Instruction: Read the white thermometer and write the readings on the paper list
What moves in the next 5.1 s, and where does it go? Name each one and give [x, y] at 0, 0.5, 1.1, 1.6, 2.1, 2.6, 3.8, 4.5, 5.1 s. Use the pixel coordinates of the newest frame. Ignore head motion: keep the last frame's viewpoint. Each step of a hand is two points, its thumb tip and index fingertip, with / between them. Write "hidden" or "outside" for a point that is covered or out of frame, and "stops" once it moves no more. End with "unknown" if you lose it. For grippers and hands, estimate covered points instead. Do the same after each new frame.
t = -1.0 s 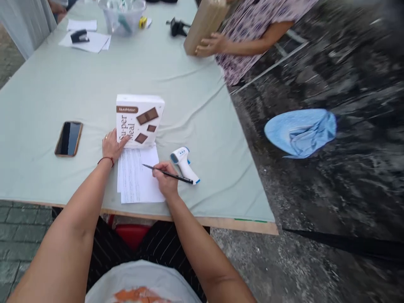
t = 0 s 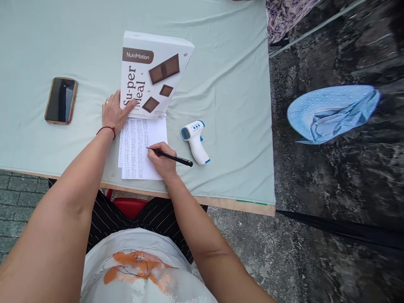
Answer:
black pen: [170, 157] [166, 157] [166, 157] [166, 156] [166, 157] [168, 157] [165, 161] [165, 149] [165, 149]
white and blue infrared thermometer: [195, 141] [195, 141] [195, 141] [195, 141] [195, 141] [195, 141] [195, 141] [195, 141] [160, 121]
white Super Meal box: [154, 77] [155, 78] [155, 78] [155, 78] [155, 77] [154, 78] [151, 81] [141, 86] [140, 86]
left hand: [135, 100]/[126, 97] [136, 100]/[127, 97] [136, 100]/[127, 97] [136, 100]/[127, 96] [136, 100]/[127, 96] [136, 100]/[127, 95] [134, 100]/[125, 98] [127, 102]/[121, 99] [125, 102]/[120, 100]
right hand: [151, 150]/[150, 151] [150, 151]/[149, 152] [150, 152]/[150, 152] [151, 152]/[150, 152] [152, 151]/[151, 153] [152, 151]/[151, 152] [161, 145]/[157, 137] [174, 140]/[170, 127] [157, 129]/[152, 130]

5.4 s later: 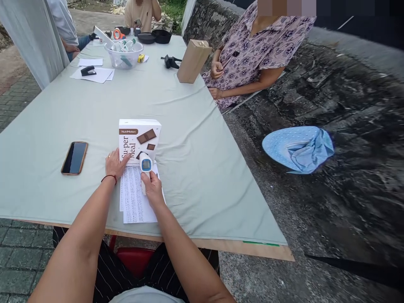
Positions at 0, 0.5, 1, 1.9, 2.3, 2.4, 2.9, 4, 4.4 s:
white and blue infrared thermometer: [146, 168] [147, 168] [144, 169] [204, 168] [176, 180] [176, 181] [179, 185] stops
right hand: [142, 173]/[140, 172] [142, 172]/[141, 176] [141, 173]/[141, 177] [194, 172]/[189, 175] [172, 185]/[179, 179] [174, 185]/[180, 177] [163, 189]/[157, 179] [151, 194]/[151, 196] [150, 195]/[150, 197]

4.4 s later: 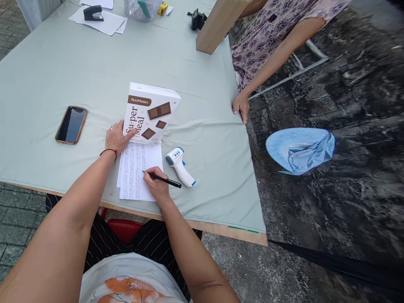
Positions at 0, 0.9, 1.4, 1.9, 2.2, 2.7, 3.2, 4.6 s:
white and blue infrared thermometer: [180, 167] [180, 167] [180, 167] [180, 167] [180, 167] [180, 167] [180, 167] [174, 160]
right hand: [147, 173]/[147, 175] [148, 173]/[148, 175] [148, 173]/[148, 176] [149, 173]/[149, 175] [149, 173]/[149, 175] [150, 173]/[149, 175] [150, 174]/[150, 175] [168, 163]/[173, 160]

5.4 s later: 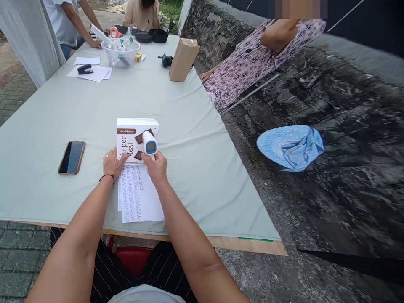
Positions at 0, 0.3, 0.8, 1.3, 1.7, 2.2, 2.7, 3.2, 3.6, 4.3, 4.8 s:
black pen: [157, 196] [157, 196] [157, 196] [157, 196] [157, 196] [163, 197] [149, 206] [147, 210] [153, 216] [173, 201] [169, 199]
white and blue infrared thermometer: [150, 147] [150, 148] [149, 148] [176, 165] [178, 176] [182, 180] stops
white Super Meal box: [137, 141] [138, 142] [138, 141] [138, 141] [139, 142] [139, 140] [141, 141] [143, 141] [145, 146] [141, 145] [141, 145]
left hand: [125, 153]/[122, 152] [126, 153]/[122, 151] [126, 154]/[123, 151] [127, 154]/[123, 152] [128, 154]/[123, 152] [128, 154]/[123, 151] [129, 155]/[123, 150] [131, 156]/[124, 152] [131, 162]/[118, 148] unknown
right hand: [142, 152]/[145, 157] [142, 152]/[144, 156] [142, 152]/[144, 157] [172, 172]/[179, 164] [176, 181]/[180, 176] [167, 187]/[161, 179] [158, 190]/[151, 186] [151, 197]/[152, 198] [152, 196]/[150, 194] [149, 192]/[147, 189] [149, 193]/[147, 192]

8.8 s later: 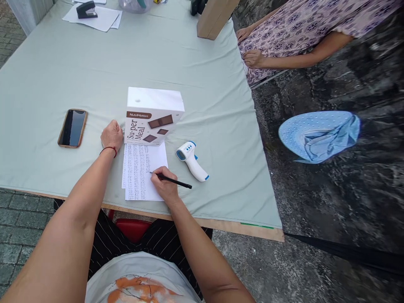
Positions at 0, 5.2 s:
black pen: [172, 180] [159, 171]
left hand: [118, 130]/[117, 132] [126, 119]/[109, 95]
right hand: [155, 175]/[155, 177] [176, 163]/[171, 157]

